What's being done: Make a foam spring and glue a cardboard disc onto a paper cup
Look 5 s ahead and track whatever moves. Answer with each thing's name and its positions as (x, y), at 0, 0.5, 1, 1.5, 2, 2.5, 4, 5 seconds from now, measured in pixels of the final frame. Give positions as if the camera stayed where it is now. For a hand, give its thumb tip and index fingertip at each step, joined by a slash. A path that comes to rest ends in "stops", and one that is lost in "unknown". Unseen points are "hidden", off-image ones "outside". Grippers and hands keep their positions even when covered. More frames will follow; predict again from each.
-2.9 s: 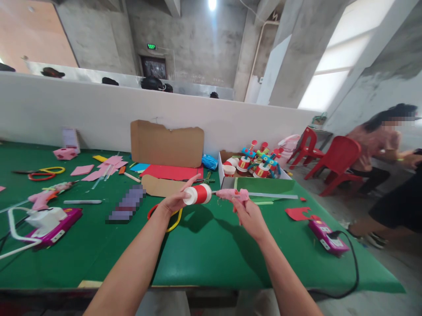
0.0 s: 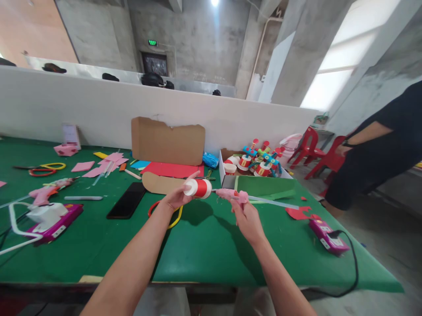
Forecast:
pink hot glue gun: (232, 196) (231, 196) (231, 196) (230, 197) (228, 199) (228, 200) (225, 203) (222, 206)

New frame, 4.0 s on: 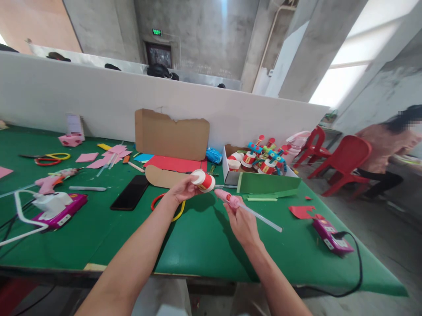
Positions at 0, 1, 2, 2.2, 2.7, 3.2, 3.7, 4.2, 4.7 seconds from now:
pink hot glue gun: (229, 199) (226, 202) (220, 206) (221, 205) (219, 207) (220, 206) (222, 206) stops
right hand: (227, 202)/(226, 203) (224, 205)/(225, 207) (218, 209)/(221, 209) (219, 209)/(221, 208) (219, 211)/(221, 206) (219, 210)/(221, 207) (220, 210)/(222, 207) stops

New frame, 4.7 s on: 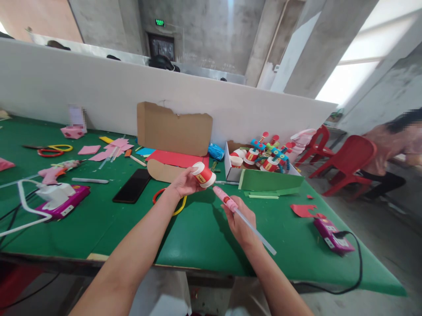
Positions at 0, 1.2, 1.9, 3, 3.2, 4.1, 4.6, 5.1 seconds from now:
red and white paper cup: (204, 176) (205, 176) (205, 177) (211, 174) (210, 175) (215, 179) stops
pink hot glue gun: (226, 199) (255, 190) (269, 206) (274, 212) stops
left hand: (198, 168)/(205, 169) (198, 169)/(205, 169) (200, 170)/(206, 169) (208, 174)/(205, 160) (210, 176)/(205, 160) (214, 185)/(207, 159) (214, 186)/(206, 157) (213, 182)/(202, 156)
right hand: (225, 204)/(226, 203) (249, 193)/(249, 200) (262, 195)/(267, 202) (212, 177)/(229, 164) (210, 178)/(228, 164) (214, 188)/(231, 160) (213, 190)/(227, 161) (213, 187)/(228, 162)

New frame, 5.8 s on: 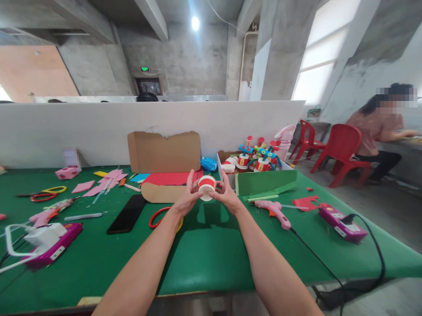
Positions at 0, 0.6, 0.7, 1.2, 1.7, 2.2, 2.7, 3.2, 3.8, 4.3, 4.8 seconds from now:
red and white paper cup: (206, 187) (205, 197) (204, 197) (216, 186) (223, 181) (205, 193) (204, 194) (209, 188) stops
left hand: (203, 191)/(192, 169) (208, 204)/(202, 173) (207, 202)/(200, 171) (209, 198)/(225, 190) (204, 191)/(206, 171) (206, 198)/(206, 177) (206, 195)/(207, 180) (205, 193)/(204, 172) (203, 188)/(205, 187) (204, 187)/(202, 189) (204, 186)/(200, 189)
right hand: (208, 194)/(220, 168) (204, 208)/(211, 173) (204, 206)/(212, 173) (222, 176)/(209, 185) (223, 178)/(223, 173) (204, 200)/(212, 169) (205, 197)/(211, 171) (207, 197)/(213, 170) stops

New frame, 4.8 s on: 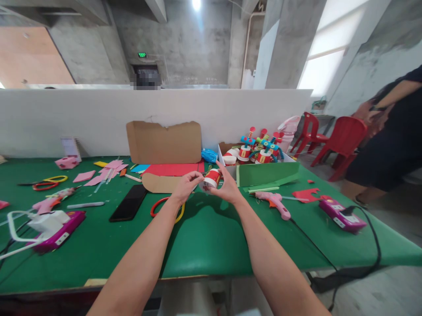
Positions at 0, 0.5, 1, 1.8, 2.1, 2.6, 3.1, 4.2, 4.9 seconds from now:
left hand: (205, 177)/(201, 180) (203, 174)/(199, 178) (196, 168)/(193, 179) (202, 174)/(201, 174) (204, 177)/(206, 177) (204, 179)/(203, 181) (200, 173)/(197, 179) (197, 171)/(193, 182) (205, 177)/(204, 177)

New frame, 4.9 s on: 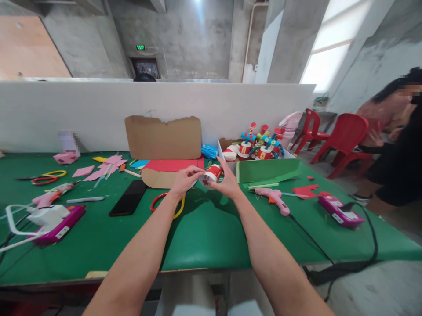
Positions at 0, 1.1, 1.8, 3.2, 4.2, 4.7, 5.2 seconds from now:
red and white paper cup: (212, 175) (210, 185) (208, 174) stops
left hand: (205, 172)/(204, 173) (208, 187)/(208, 165) (206, 182)/(201, 156) (208, 174)/(206, 167) (206, 176)/(201, 159) (207, 180)/(201, 157) (208, 181)/(201, 156)
right hand: (210, 182)/(216, 157) (209, 183)/(209, 164) (208, 183)/(212, 161) (209, 170)/(210, 167) (208, 175)/(210, 162) (207, 183)/(210, 162) (207, 182)/(208, 164)

